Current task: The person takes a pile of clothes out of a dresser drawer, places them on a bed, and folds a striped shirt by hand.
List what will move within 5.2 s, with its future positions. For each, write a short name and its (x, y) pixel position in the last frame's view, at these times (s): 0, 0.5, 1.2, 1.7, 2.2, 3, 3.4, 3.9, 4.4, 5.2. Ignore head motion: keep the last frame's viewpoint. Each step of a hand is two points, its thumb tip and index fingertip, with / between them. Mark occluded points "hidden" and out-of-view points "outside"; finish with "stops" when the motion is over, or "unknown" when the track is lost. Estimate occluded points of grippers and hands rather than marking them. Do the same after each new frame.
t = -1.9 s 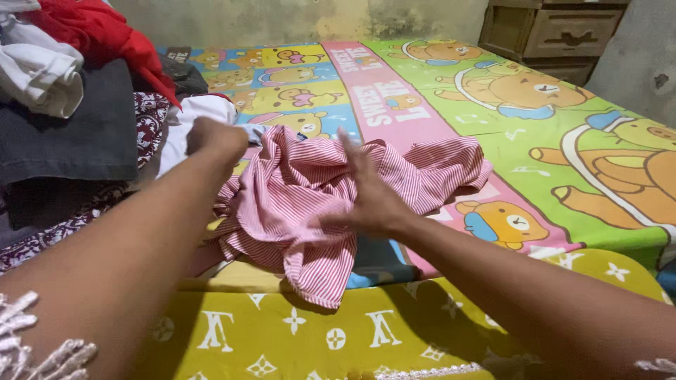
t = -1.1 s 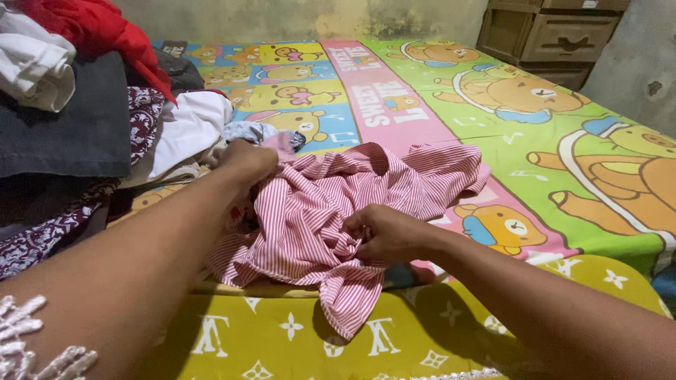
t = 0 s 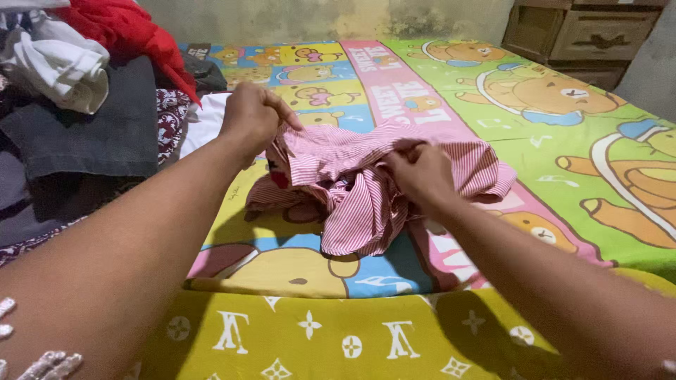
pink striped shirt with embroidered flowers: (364, 177) (360, 172) (353, 158) (383, 190) (369, 146) (360, 193) stops
left hand: (272, 125)/(290, 125) (288, 139)/(302, 117) (250, 81)/(250, 98) (322, 173)/(314, 184) (275, 109)/(278, 120) (343, 222)/(339, 224) (342, 214)/(341, 215) (340, 213)/(342, 214) (341, 224)/(348, 222) (350, 175)/(341, 191)
right hand: (386, 157)/(398, 165) (386, 169)/(387, 184) (416, 154)/(424, 123) (459, 184)/(507, 182) (480, 68)/(482, 68) (359, 221)/(368, 220) (357, 208)/(370, 203) (355, 213)/(355, 211) (349, 216)/(356, 219) (365, 183)/(356, 187)

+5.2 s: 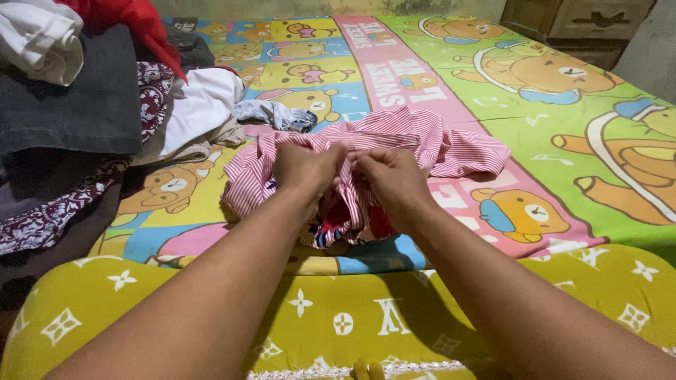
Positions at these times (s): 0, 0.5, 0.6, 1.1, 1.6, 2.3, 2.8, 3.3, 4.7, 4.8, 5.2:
left hand: (341, 149)/(332, 166) (310, 92)/(291, 98) (325, 134)/(309, 147) (342, 121)/(341, 133) (353, 137)/(341, 144) (343, 150)/(341, 154) (350, 151)/(341, 157) (332, 153)/(332, 159) (308, 162)/(292, 166) (308, 173)/(282, 171) (331, 96)/(322, 96)
right hand: (357, 158)/(348, 162) (369, 126)/(364, 128) (354, 144)/(357, 149) (365, 124)/(369, 120) (357, 132)/(359, 132) (356, 146)/(361, 137) (356, 150)/(374, 132) (360, 155)/(378, 138) (343, 137)/(339, 142) (342, 136)/(342, 147) (348, 103)/(353, 113)

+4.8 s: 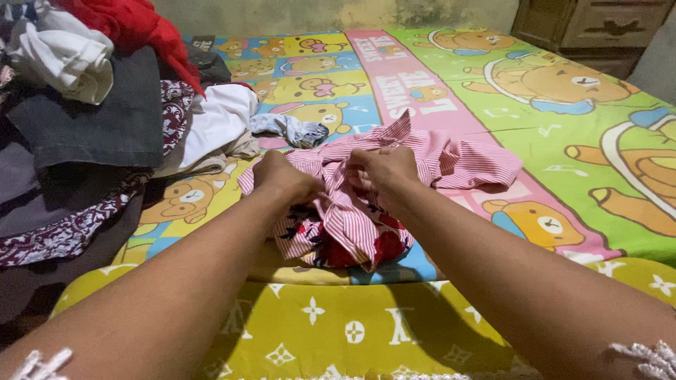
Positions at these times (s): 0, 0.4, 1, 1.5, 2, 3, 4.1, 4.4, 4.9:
pink striped shirt with embroidered flowers: (357, 190) (356, 185) (356, 183) (360, 181) (358, 186) (358, 192) (348, 198) (351, 196) (347, 169)
left hand: (320, 186)/(295, 184) (342, 113)/(334, 112) (345, 114)/(340, 114) (351, 125)/(330, 122) (342, 119)/(343, 132) (335, 169)/(342, 178) (247, 168)/(226, 168) (282, 167)/(276, 162) (297, 66)/(292, 71)
right hand: (353, 151)/(353, 161) (359, 119)/(364, 129) (359, 115)/(360, 135) (359, 120)/(364, 139) (361, 123)/(361, 133) (372, 194)/(383, 208) (430, 161)/(428, 166) (392, 169)/(401, 166) (421, 88)/(409, 104)

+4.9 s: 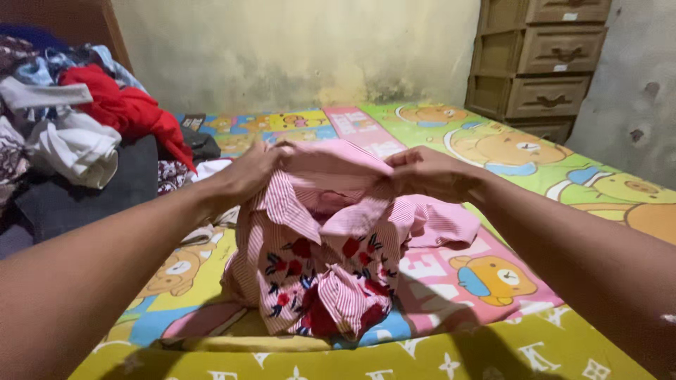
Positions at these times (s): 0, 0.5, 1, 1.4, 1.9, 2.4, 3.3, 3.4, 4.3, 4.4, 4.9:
pink striped shirt with embroidered flowers: (330, 234) (333, 232) (344, 238) (329, 220) (327, 221) (403, 258) (346, 94) (339, 78) (335, 216) (336, 195) (381, 227)
left hand: (283, 150)/(278, 153) (242, 166)/(237, 164) (285, 221)/(279, 221) (249, 173)/(244, 170) (222, 170)/(211, 172) (378, 298)/(399, 275) (235, 177)/(225, 181) (218, 162)/(211, 164) (221, 162)/(221, 154) (221, 164)/(219, 168) (349, 203)/(351, 205)
right hand: (387, 164)/(379, 176) (422, 201)/(419, 193) (401, 165)/(393, 169) (431, 155)/(436, 153) (439, 136)/(440, 135) (500, 219)/(490, 226) (481, 159)/(476, 166) (479, 172)/(474, 180) (453, 150)/(453, 153) (460, 128)/(463, 129) (539, 161)/(530, 173)

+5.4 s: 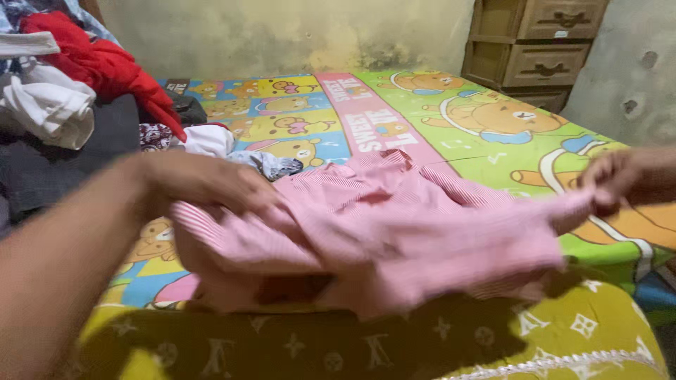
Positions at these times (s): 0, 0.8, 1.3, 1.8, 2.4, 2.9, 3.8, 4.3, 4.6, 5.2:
pink striped shirt with embroidered flowers: (375, 232) (365, 216) (636, 89) (373, 168) (352, 213) (353, 209) (371, 236) (359, 231) (358, 233) (347, 227)
left hand: (265, 220)/(287, 228) (359, 163)/(343, 158) (404, 131)/(388, 120) (268, 140)/(245, 129) (196, 222)/(148, 217) (222, 234)/(221, 261) (160, 245)/(167, 256) (165, 210)/(134, 216) (326, 341)/(326, 313) (219, 201)/(243, 209)
right hand: (579, 207)/(579, 217) (557, 176)/(550, 186) outside (325, 186)/(329, 199) (436, 183)/(438, 186) (473, 185)/(471, 196) (533, 231)/(536, 251) (525, 228)/(521, 242) (544, 235)/(541, 218) (546, 202)/(562, 210)

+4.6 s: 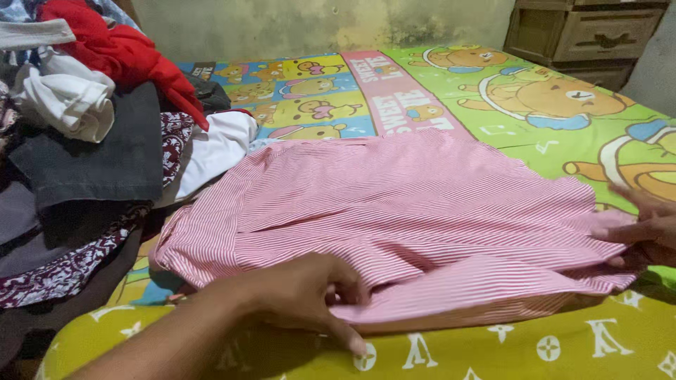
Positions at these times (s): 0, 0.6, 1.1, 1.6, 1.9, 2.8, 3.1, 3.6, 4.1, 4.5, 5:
pink striped shirt with embroidered flowers: (386, 227) (375, 220) (370, 197) (363, 218) (363, 208) (366, 215) stops
left hand: (350, 346)/(350, 315) (240, 194)/(265, 203) (220, 230)/(214, 254) (179, 255)/(148, 273) (169, 232)/(172, 255) (358, 254)/(348, 227) (359, 256)/(345, 230) (363, 258)/(347, 230) (359, 256)/(344, 231) (361, 264)/(350, 231) (317, 252)/(283, 224)
right hand: (602, 233)/(599, 213) (607, 196)/(627, 205) (551, 182)/(577, 204) (557, 216)/(569, 242) (546, 202)/(555, 224) (370, 256)/(377, 236) (525, 210)/(529, 206) (587, 230)/(602, 244) (600, 237)/(605, 246) (378, 272)/(382, 235) (507, 218)/(562, 205)

